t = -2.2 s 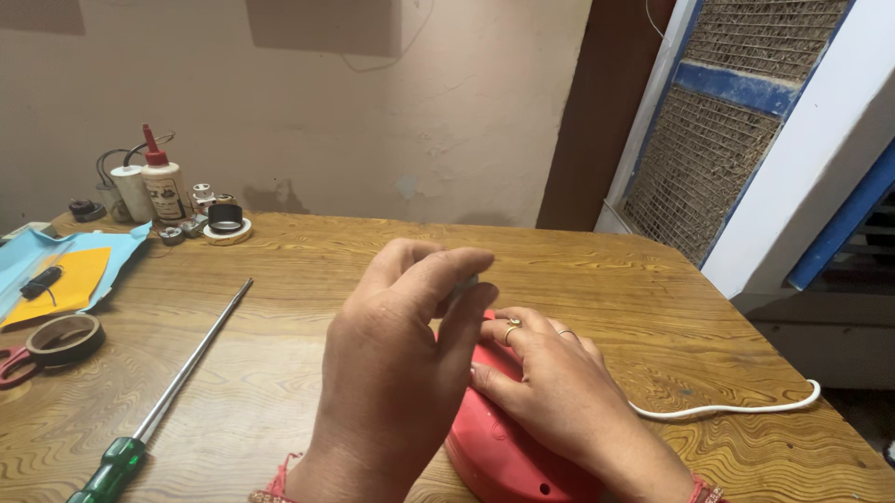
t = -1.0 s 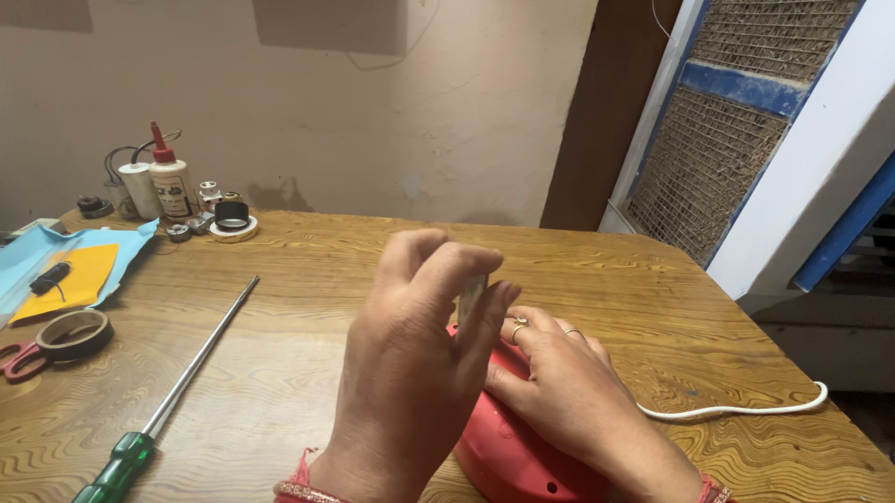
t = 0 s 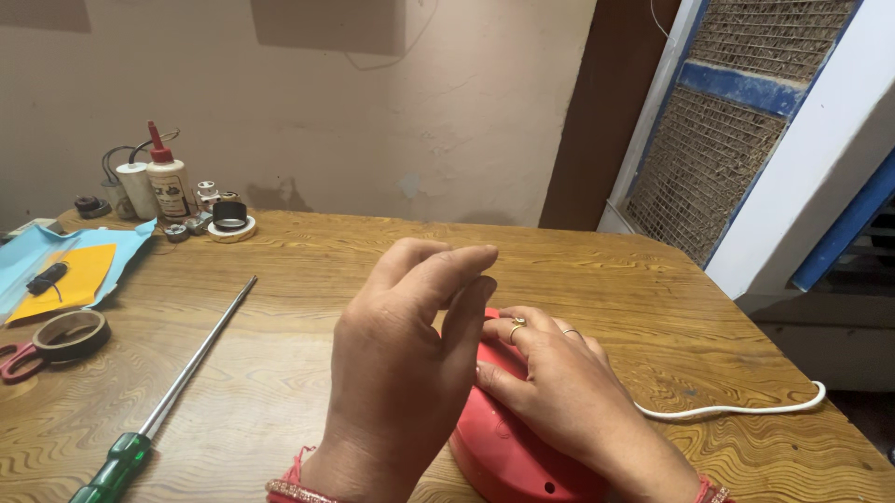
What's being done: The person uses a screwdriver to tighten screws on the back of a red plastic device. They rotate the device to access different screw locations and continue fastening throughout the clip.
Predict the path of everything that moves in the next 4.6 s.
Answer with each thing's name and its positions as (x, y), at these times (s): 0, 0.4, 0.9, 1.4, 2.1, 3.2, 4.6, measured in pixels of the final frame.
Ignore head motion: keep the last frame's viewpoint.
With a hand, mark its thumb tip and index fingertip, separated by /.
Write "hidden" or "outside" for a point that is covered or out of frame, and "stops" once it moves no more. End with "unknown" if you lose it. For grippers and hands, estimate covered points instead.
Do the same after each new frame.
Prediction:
small clear-handled screwdriver: (467, 299) (468, 298) (452, 276) (462, 286) (465, 302) (475, 292) (471, 282)
left hand: (486, 282)/(485, 253) (503, 294)/(479, 257) (467, 276)/(462, 221) (487, 289)/(480, 261) (508, 296)/(481, 259) (497, 290)/(495, 264) (496, 286)/(471, 278)

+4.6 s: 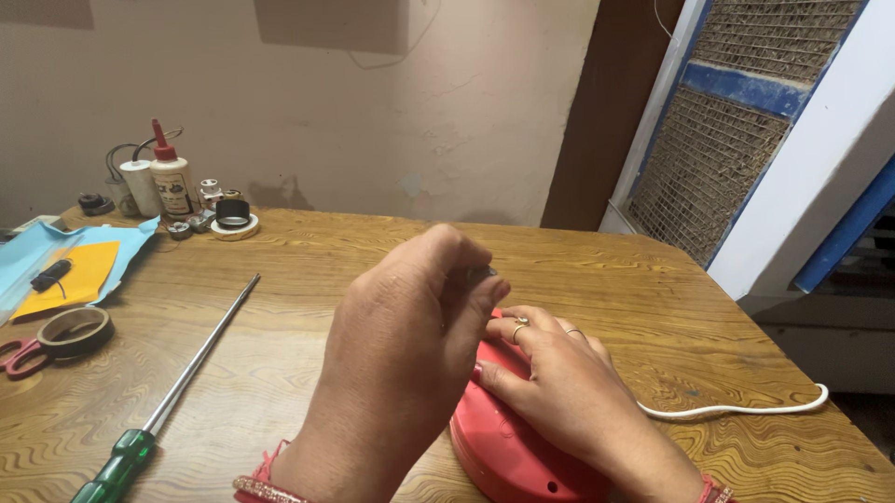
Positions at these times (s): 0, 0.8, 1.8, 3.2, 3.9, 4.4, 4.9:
small clear-handled screwdriver: (477, 279) hidden hidden (452, 279) (448, 282) (452, 282) (456, 281)
left hand: (501, 284)/(476, 275) (477, 283)/(493, 243) (477, 282)/(486, 245) (491, 275)/(465, 244) (481, 281)/(448, 253) (472, 282)/(476, 235) (495, 280)/(467, 243)

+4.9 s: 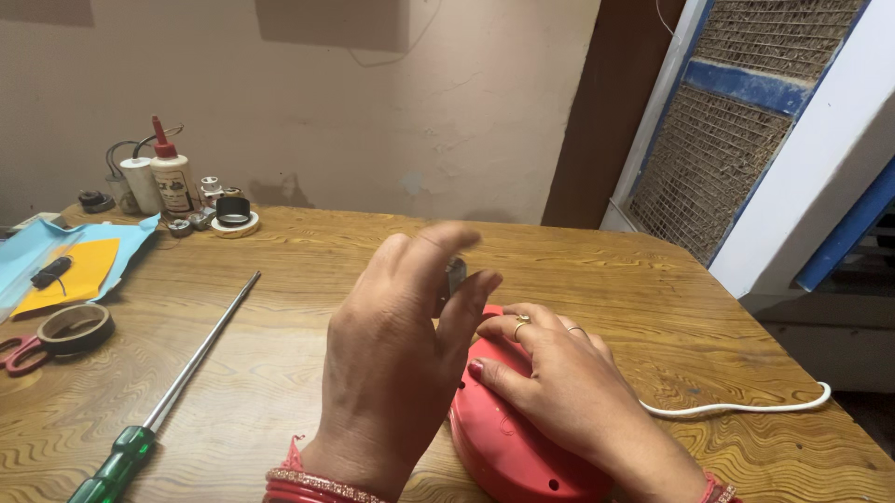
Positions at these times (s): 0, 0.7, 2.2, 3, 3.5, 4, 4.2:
small clear-handled screwdriver: (453, 281) (475, 279) (462, 281) (459, 287) (469, 296) (457, 280) (461, 285)
left hand: (493, 279)/(465, 242) (501, 282)/(488, 246) (496, 281)/(466, 226) (488, 285)/(457, 265) (492, 302)/(478, 237) (481, 290)/(458, 255) (490, 288)/(471, 240)

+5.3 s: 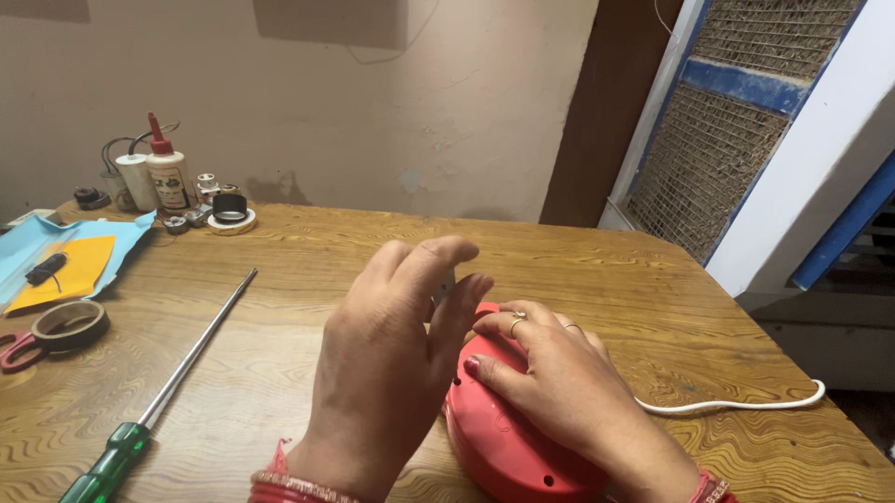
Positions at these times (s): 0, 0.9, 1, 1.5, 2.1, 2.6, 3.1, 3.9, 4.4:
small clear-handled screwdriver: (445, 286) (446, 276) (458, 288) (471, 278) (479, 281) (474, 281) (469, 287) (462, 296) (472, 280)
left hand: (481, 283)/(463, 249) (483, 279)/(455, 240) (491, 279)/(473, 248) (488, 285)/(473, 249) (474, 295)/(486, 226) (500, 284)/(476, 249) (486, 302)/(489, 219) (497, 289)/(487, 227) (488, 292)/(482, 245)

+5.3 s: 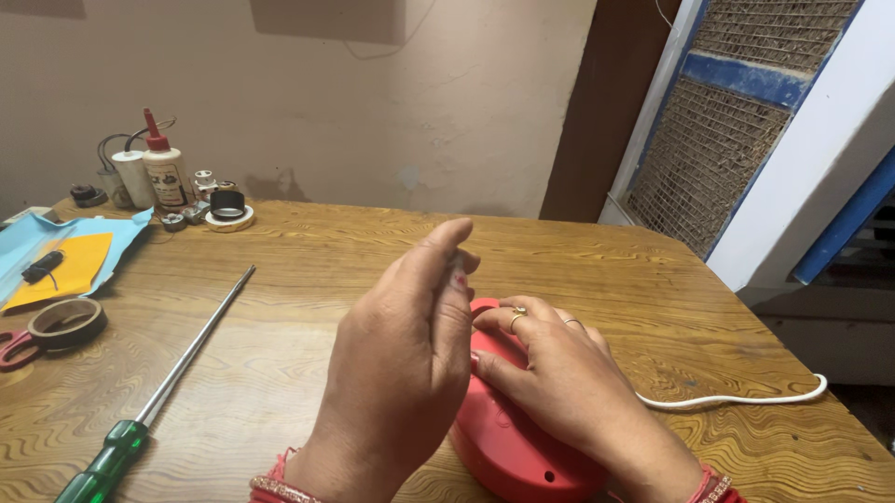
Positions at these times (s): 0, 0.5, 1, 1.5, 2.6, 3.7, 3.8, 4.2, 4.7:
left hand: (458, 273)/(458, 221) (493, 273)/(458, 237) (473, 278)/(476, 218) (508, 288)/(473, 255) (502, 277)/(477, 222) (485, 272)/(462, 209) (481, 278)/(466, 208) (469, 289)/(475, 214) (501, 282)/(479, 246)

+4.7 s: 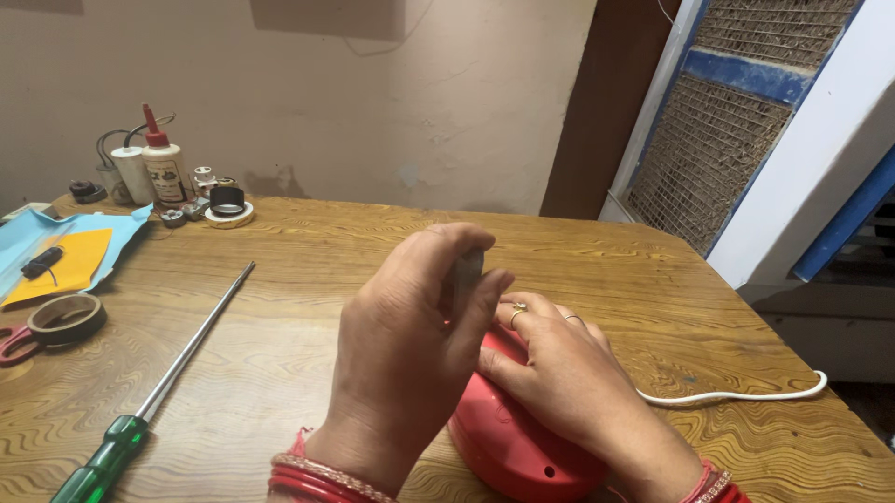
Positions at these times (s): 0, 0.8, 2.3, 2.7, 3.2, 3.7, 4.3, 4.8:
small clear-handled screwdriver: (467, 277) (487, 272) (510, 265) (466, 259) (486, 274) (486, 265) (469, 244) (454, 226)
left hand: (501, 275)/(479, 239) (510, 278)/(494, 247) (516, 280)/(511, 232) (485, 271)/(470, 233) (517, 275)/(493, 238) (505, 277)/(493, 229) (513, 254)/(506, 215) (482, 231)/(456, 210)
right hand: (477, 358)/(481, 309) (479, 359)/(485, 311) (479, 356)/(485, 315) (494, 352)/(491, 316) (488, 357)/(499, 311) (495, 347)/(517, 311) (503, 344)/(524, 309) (505, 340)/(531, 309)

